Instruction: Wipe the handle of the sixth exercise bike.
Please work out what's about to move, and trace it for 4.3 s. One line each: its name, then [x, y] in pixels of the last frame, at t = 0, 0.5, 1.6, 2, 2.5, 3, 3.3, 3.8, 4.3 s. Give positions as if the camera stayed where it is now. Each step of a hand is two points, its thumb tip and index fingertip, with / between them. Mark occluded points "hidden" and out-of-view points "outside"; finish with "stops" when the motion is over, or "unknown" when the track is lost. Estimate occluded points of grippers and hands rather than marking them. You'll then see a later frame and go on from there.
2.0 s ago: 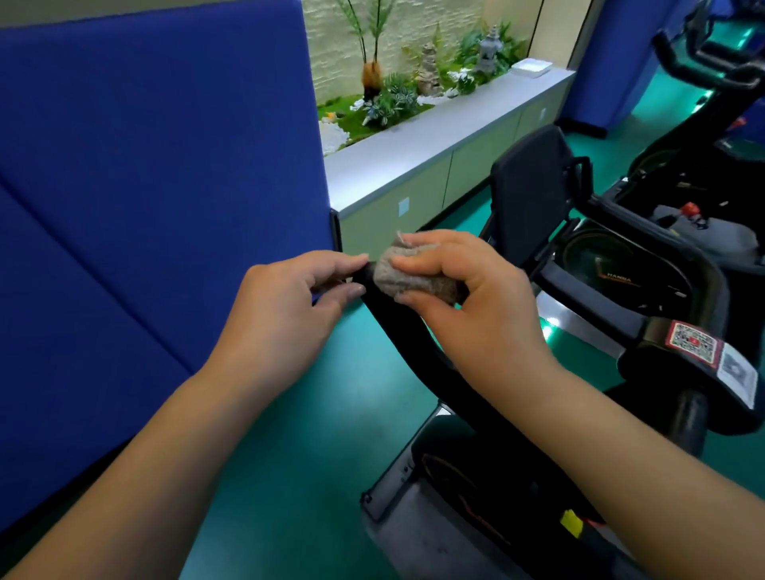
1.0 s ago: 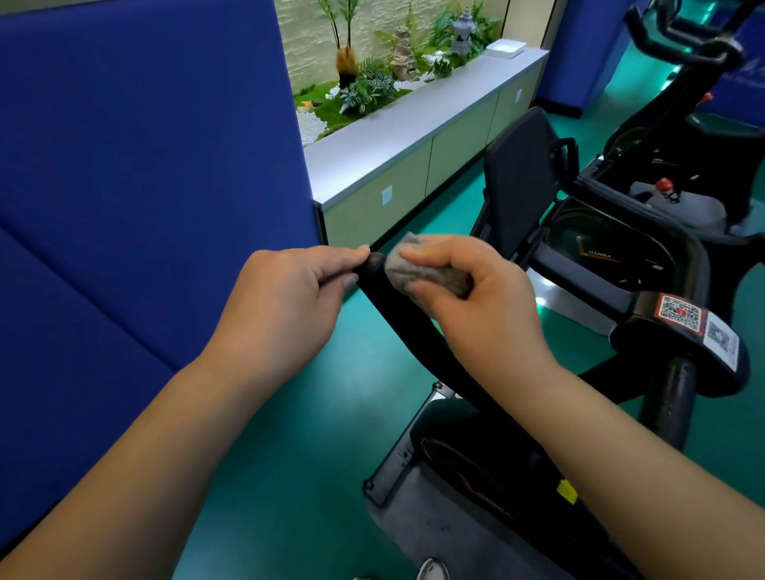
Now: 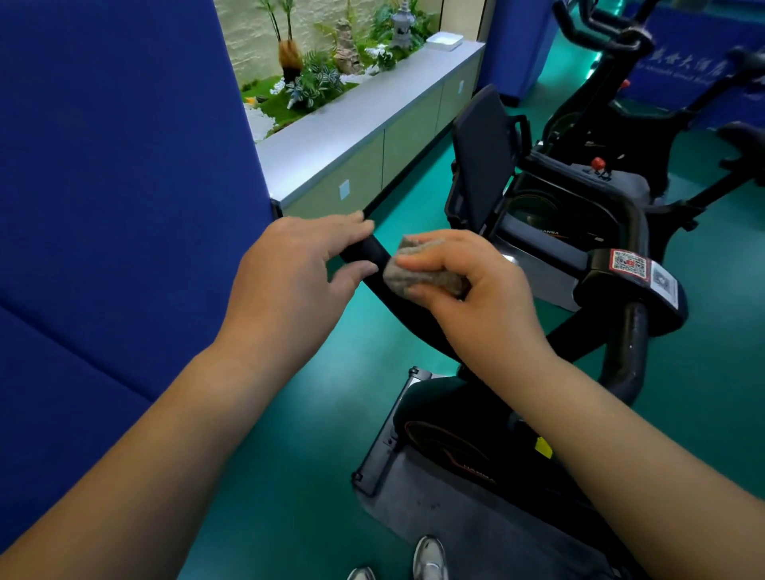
gray towel: [421, 275] [444, 320] [479, 339] [561, 375] [614, 389] [651, 386] [659, 354] [661, 313] [647, 306]
left hand: [368, 259]/[372, 220] [382, 304]/[389, 257] [413, 363]/[426, 324] [467, 371]/[466, 339] [503, 377]/[486, 347] [577, 379]/[530, 355] [580, 376]/[533, 353] [575, 373]/[531, 359] [563, 364]/[518, 355]
right hand: [408, 292]/[404, 265] [431, 336]/[419, 313] [471, 349]/[459, 324] [553, 389]/[535, 366] [601, 398]/[589, 382] [638, 404]/[632, 381] [647, 366]/[640, 344] [649, 330]/[641, 307] [647, 314]/[636, 303]

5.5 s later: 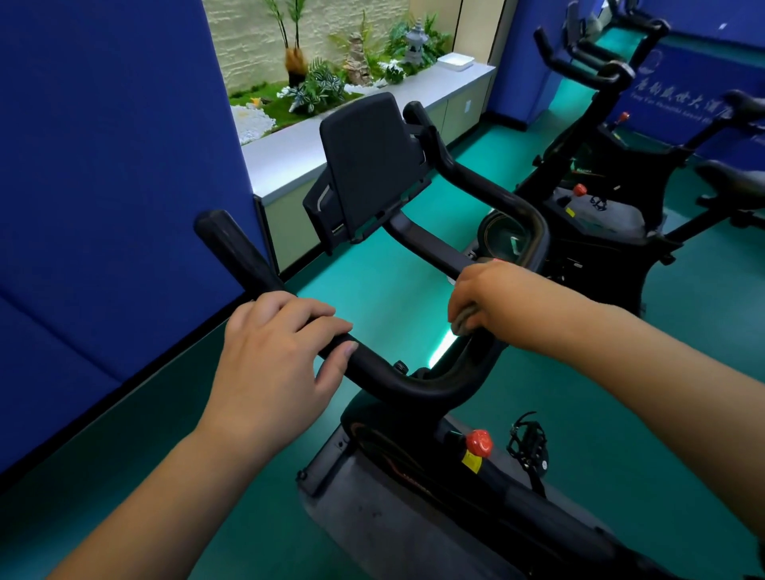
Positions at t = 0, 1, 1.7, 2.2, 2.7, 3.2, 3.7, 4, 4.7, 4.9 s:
gray towel: [464, 316] [414, 354] [308, 279] [260, 225] [231, 201] [258, 235] [255, 236] [246, 251] [208, 288] [226, 310]
left hand: [347, 342]/[343, 329] [310, 328]/[316, 313] [227, 275]/[222, 221] [194, 248]/[201, 200] [168, 252]/[199, 202] [161, 260]/[196, 201] [173, 234]/[201, 202] [208, 228]/[222, 206] stops
right hand: [474, 320]/[450, 325] [398, 355]/[396, 341] [296, 279]/[294, 264] [246, 225]/[254, 198] [221, 207]/[216, 179] [249, 242]/[239, 211] [243, 246]/[236, 213] [235, 268]/[235, 236] [199, 280]/[223, 270] [224, 301]/[242, 292]

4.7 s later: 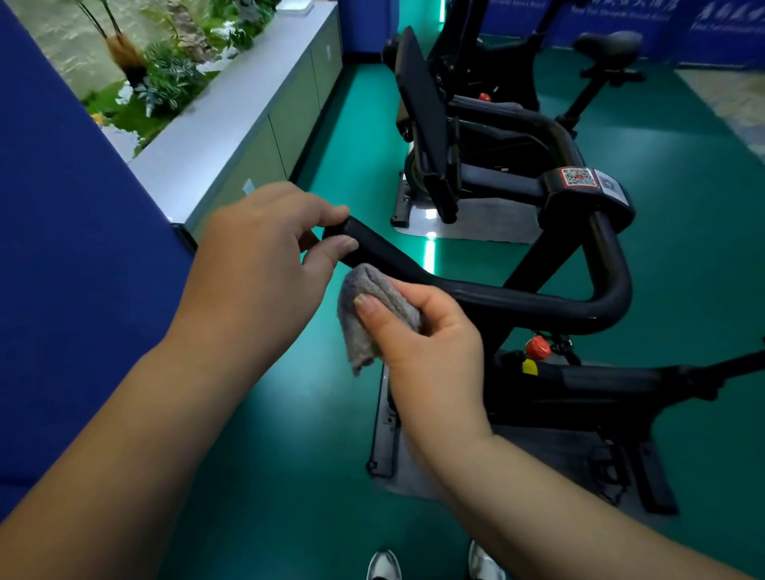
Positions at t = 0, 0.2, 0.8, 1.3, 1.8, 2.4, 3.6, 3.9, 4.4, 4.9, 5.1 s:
gray towel: [373, 311] [403, 324] [431, 335] [459, 340] [503, 350] [532, 357] [626, 342] [657, 321] [621, 318] [667, 315] [655, 314]
left hand: [348, 236]/[342, 210] [348, 238]/[342, 210] [347, 236]/[343, 206] [393, 268]/[394, 242] [429, 287]/[428, 271] [480, 309]/[479, 288] [539, 303]/[535, 288] [538, 303]/[535, 290] [533, 307]/[535, 290] [592, 311]/[564, 290] [590, 306]/[564, 290]
right hand: [361, 306]/[374, 286] [397, 316]/[406, 298] [426, 323]/[439, 320] [452, 327]/[470, 328] [496, 338]/[517, 345] [522, 346]/[549, 350] [599, 324]/[616, 299] [629, 303]/[655, 280] [596, 310]/[613, 281] [667, 307]/[687, 278] [652, 298]/[662, 277]

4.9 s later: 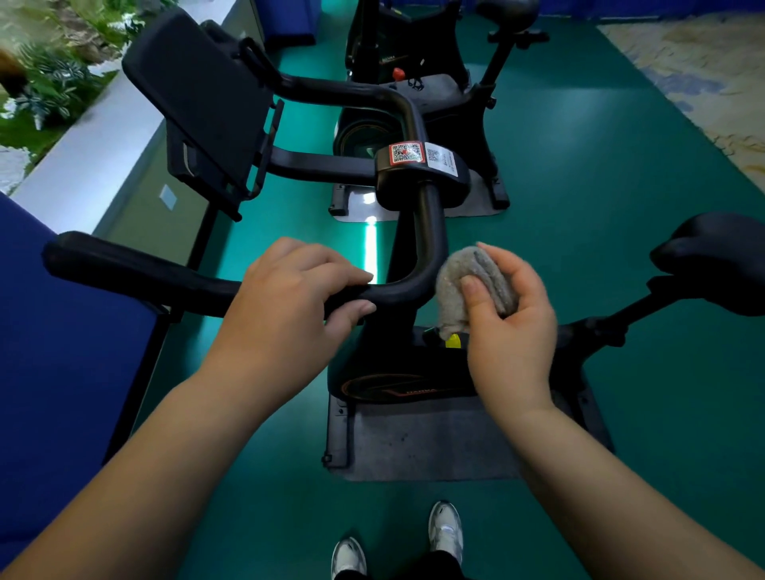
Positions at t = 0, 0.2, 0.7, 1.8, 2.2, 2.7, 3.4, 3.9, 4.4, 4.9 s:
gray towel: [469, 287] [466, 286] [460, 274] [453, 257] [454, 259] [438, 306] [382, 340] [312, 346] [252, 337] [151, 333]
left hand: [372, 296]/[365, 275] [374, 291]/[368, 275] [408, 270]/[399, 259] [438, 246]/[432, 218] [440, 246]/[431, 219] [381, 273]/[384, 250] [203, 303]/[211, 279] [125, 297]/[125, 245] [101, 281]/[94, 222] [96, 278]/[107, 226]
right hand: [470, 278]/[478, 248] [460, 271]/[468, 248] [447, 271]/[457, 243] [438, 254]/[450, 244] [438, 258]/[448, 249] [425, 297]/[431, 283] [377, 330]/[387, 312] [305, 335]/[316, 314] [245, 318]/[254, 295] [133, 316]/[149, 283]

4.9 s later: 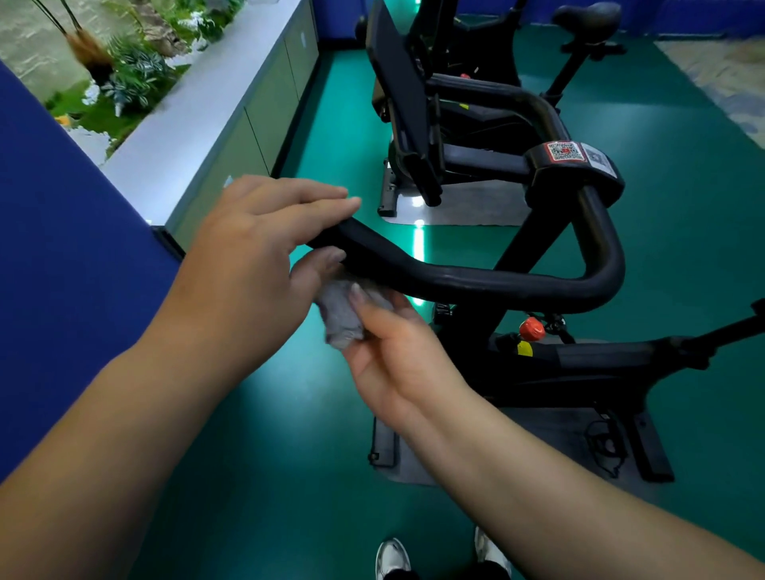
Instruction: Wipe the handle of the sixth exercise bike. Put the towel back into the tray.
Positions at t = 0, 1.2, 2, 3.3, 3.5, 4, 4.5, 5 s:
gray towel: [347, 307] [472, 292] [458, 382] [183, 292] [203, 261] [222, 187] [235, 123] [276, 65]
left hand: [334, 248]/[349, 199] [341, 254]/[347, 206] [311, 406]/[306, 352] [92, 353]/[91, 316] [113, 308]/[112, 276] [142, 210]/[140, 186] [170, 143]/[172, 124] [223, 79]/[223, 65]
right hand: [341, 289]/[341, 260] [475, 317]/[457, 310] [470, 399]/[439, 381] [190, 298]/[179, 286] [205, 265]/[199, 256] [221, 190]/[217, 186] [236, 126]/[232, 121] [280, 68]/[274, 63]

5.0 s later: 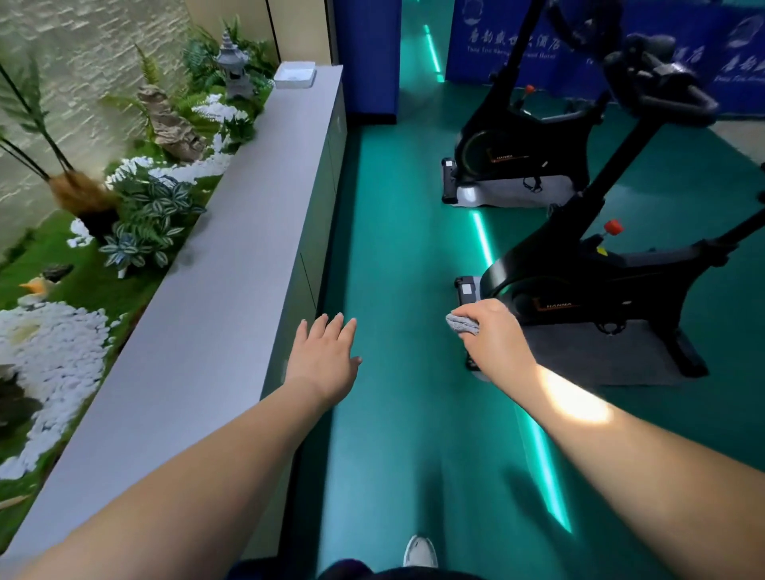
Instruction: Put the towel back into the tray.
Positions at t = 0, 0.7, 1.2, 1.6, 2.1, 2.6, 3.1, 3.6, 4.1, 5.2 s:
gray towel: [463, 323] [420, 175] [412, 116] [407, 86] [400, 56] [396, 34] [376, 24] [349, 17] [320, 19] [297, 59]
left hand: [359, 348]/[352, 311] [345, 197]/[343, 178] [355, 136]/[351, 125] [355, 104]/[350, 94] [355, 73]/[351, 66] [357, 53]/[351, 48] [346, 41]/[339, 38] [323, 34]/[315, 32] [309, 36]/[299, 34] [300, 78]/[287, 77]
right hand: [473, 332]/[455, 317] [423, 178]/[415, 172] [412, 120]/[407, 114] [407, 90]/[400, 88] [400, 59]/[395, 55] [397, 36]/[393, 35] [377, 26]/[372, 24] [352, 17]/[352, 18] [320, 19]/[315, 15] [299, 59]/[291, 58]

